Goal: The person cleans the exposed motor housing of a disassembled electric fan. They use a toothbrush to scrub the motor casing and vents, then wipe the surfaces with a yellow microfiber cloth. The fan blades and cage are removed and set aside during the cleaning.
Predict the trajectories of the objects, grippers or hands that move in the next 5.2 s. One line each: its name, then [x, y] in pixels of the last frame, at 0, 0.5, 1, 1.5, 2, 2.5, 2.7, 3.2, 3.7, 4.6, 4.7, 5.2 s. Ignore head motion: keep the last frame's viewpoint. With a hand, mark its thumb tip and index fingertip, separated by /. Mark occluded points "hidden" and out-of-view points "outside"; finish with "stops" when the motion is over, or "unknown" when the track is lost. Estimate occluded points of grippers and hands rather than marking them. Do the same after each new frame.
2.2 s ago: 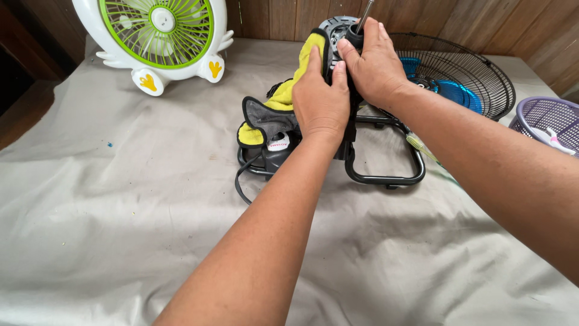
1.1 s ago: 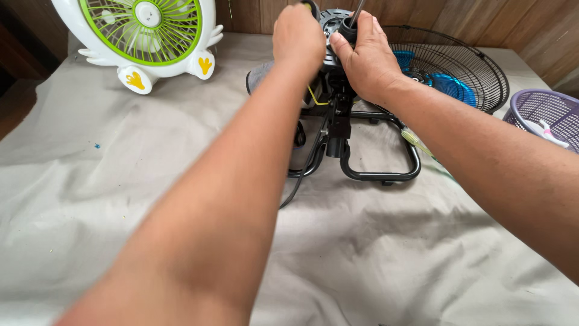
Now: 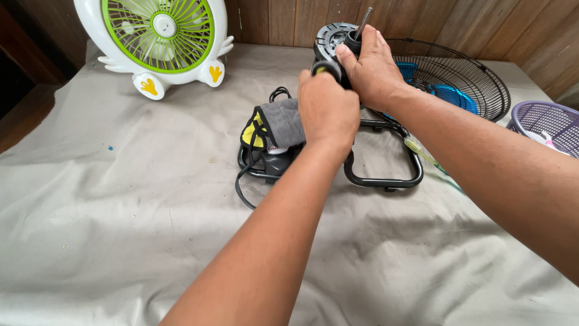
yellow and gray microfiber cloth: [282, 122] [278, 113] [331, 75] [319, 127] [331, 102] [369, 127] [383, 118] [357, 110] [361, 109] [358, 111] stops
left hand: [342, 89]/[338, 89] [334, 78]/[335, 57] [322, 80]/[329, 70] [325, 93]/[323, 89] [335, 25]/[345, 21] [328, 67]/[337, 56] [320, 55]/[328, 41] [332, 81]/[346, 68] [345, 84]/[341, 76] [331, 85]/[337, 76] [326, 83]/[339, 75] [333, 85]/[334, 77]
right hand: [340, 49]/[366, 28] [348, 46]/[359, 31] [356, 49]/[356, 31] [349, 79]/[351, 74] outside/[424, 7] [406, 81]/[399, 74] [377, 64]/[377, 42] [360, 89]/[354, 62] [350, 75]/[364, 64] [365, 90]/[363, 69] [375, 94]/[365, 72] [359, 88]/[361, 69]

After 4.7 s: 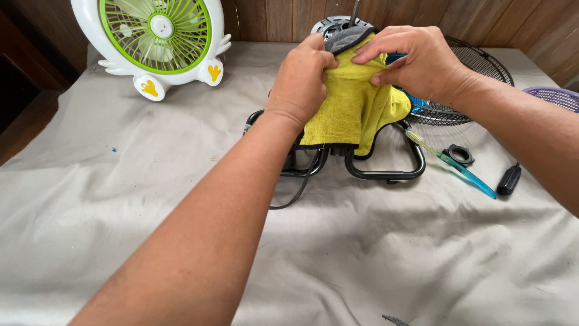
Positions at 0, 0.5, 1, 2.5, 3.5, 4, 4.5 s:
yellow and gray microfiber cloth: [353, 100] [356, 101] [359, 98] [372, 94] [370, 60] [333, 27] [396, 9]
left hand: [323, 71]/[336, 62] [329, 72]/[330, 65] [333, 70]/[336, 61] [337, 67]/[327, 43] [361, 85]/[323, 29] [360, 83]/[334, 51] [359, 89]/[328, 38]
right hand: [373, 79]/[362, 57] [356, 75]/[357, 54] [355, 74]/[364, 56] [399, 64]/[393, 58] [373, 44]/[382, 44] [337, 7]/outside outside

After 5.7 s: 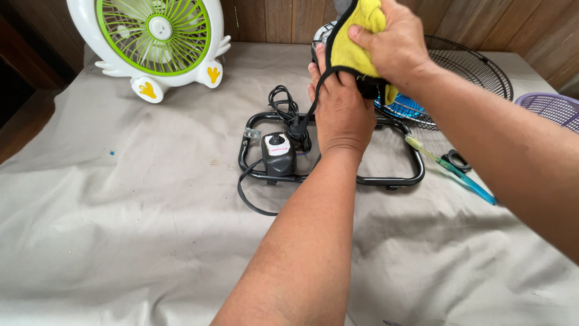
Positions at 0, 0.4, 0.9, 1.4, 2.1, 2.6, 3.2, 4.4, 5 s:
yellow and gray microfiber cloth: [357, 47] [350, 37] [349, 41] [352, 42] [402, 30] [382, 41] [359, 53] [377, 52] [379, 64]
right hand: [350, 32]/[359, 12] [347, 17]/[368, 13] [349, 17]/[369, 15] [346, 21]/[366, 10] outside unknown

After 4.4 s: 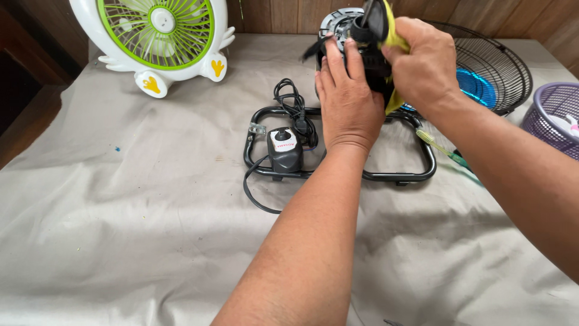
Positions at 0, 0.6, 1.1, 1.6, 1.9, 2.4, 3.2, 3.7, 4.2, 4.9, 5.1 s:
yellow and gray microfiber cloth: [387, 45] [389, 58] [387, 49] [390, 45] [423, 108] [420, 108] [403, 106] [400, 89] [392, 103] [397, 68] [391, 73]
left hand: [373, 91]/[348, 40] [373, 93]/[350, 44] [369, 93]/[350, 45] [371, 91]/[354, 45] [373, 91]/[360, 42] [374, 94]/[360, 43] [368, 94]/[366, 47] [370, 93]/[365, 45] [370, 85]/[344, 45] stops
right hand: [386, 49]/[391, 43] [385, 54]/[389, 40] [376, 52]/[380, 29] [384, 51]/[385, 32] [407, 46]/[405, 32] [411, 65]/[403, 60] [372, 37]/[378, 29] [386, 16]/[383, 16] [363, 58]/[368, 43] [372, 6]/[375, 15] [388, 40]/[386, 22]

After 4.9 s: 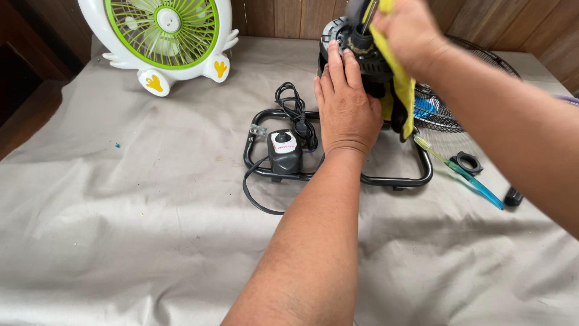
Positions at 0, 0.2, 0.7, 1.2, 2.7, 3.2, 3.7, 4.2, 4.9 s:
yellow and gray microfiber cloth: [396, 72] [391, 77] [399, 91] [405, 94] [291, 34] [309, 61] [305, 79] [298, 88] [340, 66]
left hand: [368, 96]/[346, 49] [369, 97]/[346, 51] [370, 96]/[349, 49] [369, 95]/[346, 49] outside [370, 49]/[364, 28] [370, 54]/[353, 27] [371, 46]/[355, 55] outside
right hand: [374, 12]/[377, 21] [388, 45]/[387, 27] [383, 37]/[387, 32] [396, 55]/[392, 50] [378, 92]/[406, 76] [353, 73]/[395, 18] [361, 74]/[390, 19] [367, 68]/[385, 21] [356, 79]/[386, 21]

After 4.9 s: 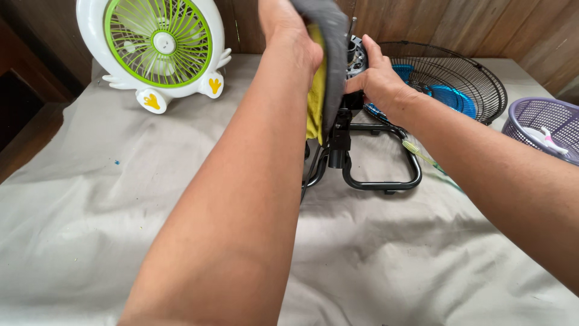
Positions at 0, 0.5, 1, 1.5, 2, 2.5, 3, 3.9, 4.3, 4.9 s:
yellow and gray microfiber cloth: [326, 77] [323, 80] [337, 91] [307, 69] [309, 64] [348, 98] [344, 100] [347, 93] [357, 91] [349, 98]
left hand: outside [361, 56]/[348, 28] [364, 31]/[361, 20] [368, 26]/[359, 17] [372, 8]/[363, 20] [370, 16]/[357, 26] [361, 33]/[367, 25] [361, 25]/[347, 37] [367, 3]/[351, 16] [356, 19]/[351, 23]
right hand: [341, 88]/[367, 34] [351, 88]/[368, 31] [355, 82]/[366, 37] [359, 87]/[365, 39] [368, 79]/[366, 44] [363, 63]/[362, 47] [366, 85]/[366, 40] [359, 66]/[361, 45] [366, 52]/[361, 49] [364, 71]/[360, 49]

